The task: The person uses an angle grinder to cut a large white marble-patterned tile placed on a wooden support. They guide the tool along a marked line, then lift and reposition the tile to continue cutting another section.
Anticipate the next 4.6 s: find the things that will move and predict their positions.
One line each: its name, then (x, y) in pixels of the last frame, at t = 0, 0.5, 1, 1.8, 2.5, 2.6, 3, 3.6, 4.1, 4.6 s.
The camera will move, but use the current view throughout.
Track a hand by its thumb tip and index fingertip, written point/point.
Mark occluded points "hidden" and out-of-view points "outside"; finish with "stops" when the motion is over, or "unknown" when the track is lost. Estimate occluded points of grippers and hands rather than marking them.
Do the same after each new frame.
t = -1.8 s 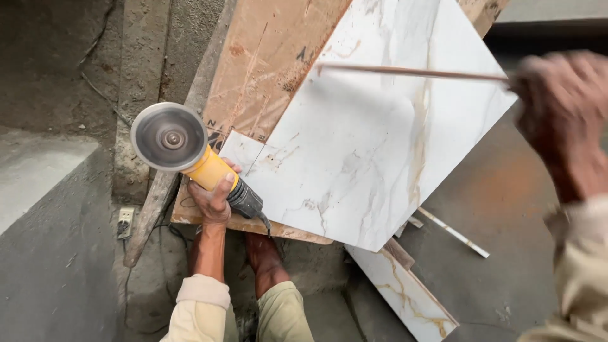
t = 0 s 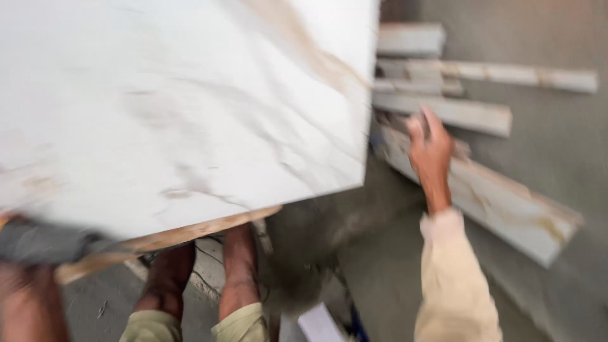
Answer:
large white marble-patterned tile: (190, 95) (190, 24) (188, 9) (189, 3) stops
right hand: (412, 123)/(423, 107) outside outside outside outside outside outside outside outside outside

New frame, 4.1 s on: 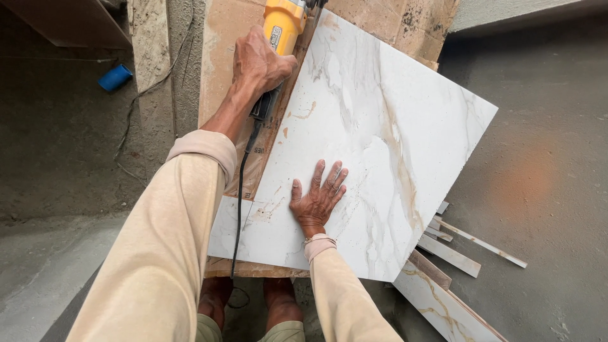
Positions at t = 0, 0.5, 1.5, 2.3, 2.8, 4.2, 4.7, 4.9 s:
yellow angle grinder: (280, 30) (280, 38) (270, 70) (262, 93) (258, 108) (246, 145) (241, 158) (239, 162)
left hand: (287, 58)/(267, 48) (285, 65)/(266, 55) (277, 95)/(256, 86) (271, 117)/(248, 110) (266, 129)/(246, 120) (256, 164)/(235, 157) (250, 177)/(230, 168) (250, 181)/(230, 172)

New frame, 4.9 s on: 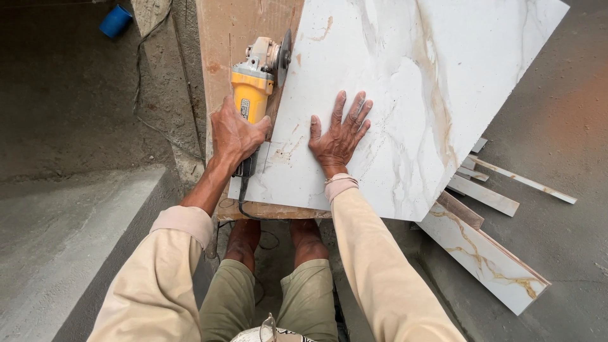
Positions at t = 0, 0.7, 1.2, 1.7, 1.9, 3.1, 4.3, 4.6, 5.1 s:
yellow angle grinder: (250, 97) (245, 121) (242, 138) (240, 160) (236, 163) (213, 208) outside (117, 291) (197, 213)
large white marble-patterned tile: (399, 87) (399, 87) (399, 87) (399, 87) (399, 87) (441, 90) (485, 336) outside outside
left hand: (263, 117)/(241, 108) (258, 140)/(236, 133) (259, 155)/(237, 147) (260, 167)/(238, 161) (260, 165)/(240, 152) (235, 208)/(216, 199) outside (154, 320)/(133, 295) (221, 245)/(199, 228)
right hand: (312, 116)/(342, 92) (312, 116)/(342, 93) (314, 116)/(343, 94) (316, 117)/(343, 94) (320, 109)/(344, 82) (586, 4)/outside outside outside unknown

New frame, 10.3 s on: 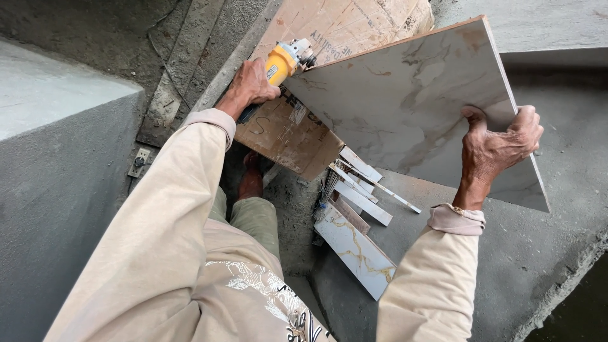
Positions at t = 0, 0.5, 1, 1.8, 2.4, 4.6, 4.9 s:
yellow angle grinder: (278, 66) (286, 63) (305, 57) (356, 39) (402, 26) (205, 143) (212, 130)
large white marble-patterned tile: (426, 109) (428, 111) (421, 120) (430, 133) (421, 136) hidden (341, 30)
left hand: (276, 92)/(262, 71) (286, 88)/(271, 68) (306, 84)/(292, 61) (349, 73)/(330, 50) (387, 72)/(366, 44) (223, 141)/(206, 145) (230, 132)/(214, 135)
right hand: (467, 103)/(510, 128) (466, 104)/(508, 126) (463, 103)/(505, 130) (455, 115)/(500, 131) (460, 118)/(496, 144) unknown

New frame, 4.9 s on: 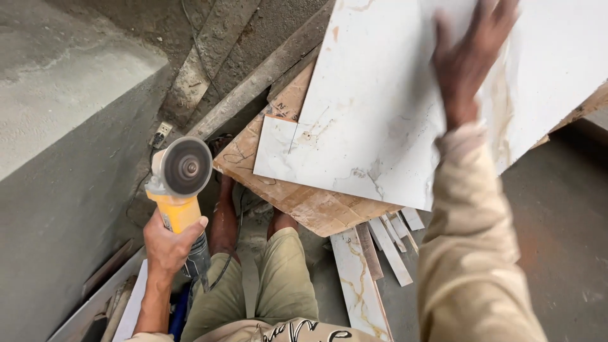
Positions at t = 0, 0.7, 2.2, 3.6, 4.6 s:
yellow angle grinder: (180, 211) (193, 226) (198, 298) outside (87, 294)
left hand: (201, 220)/(184, 213) (218, 249)/(197, 232) (211, 335)/(205, 299) outside (90, 309)/(76, 299)

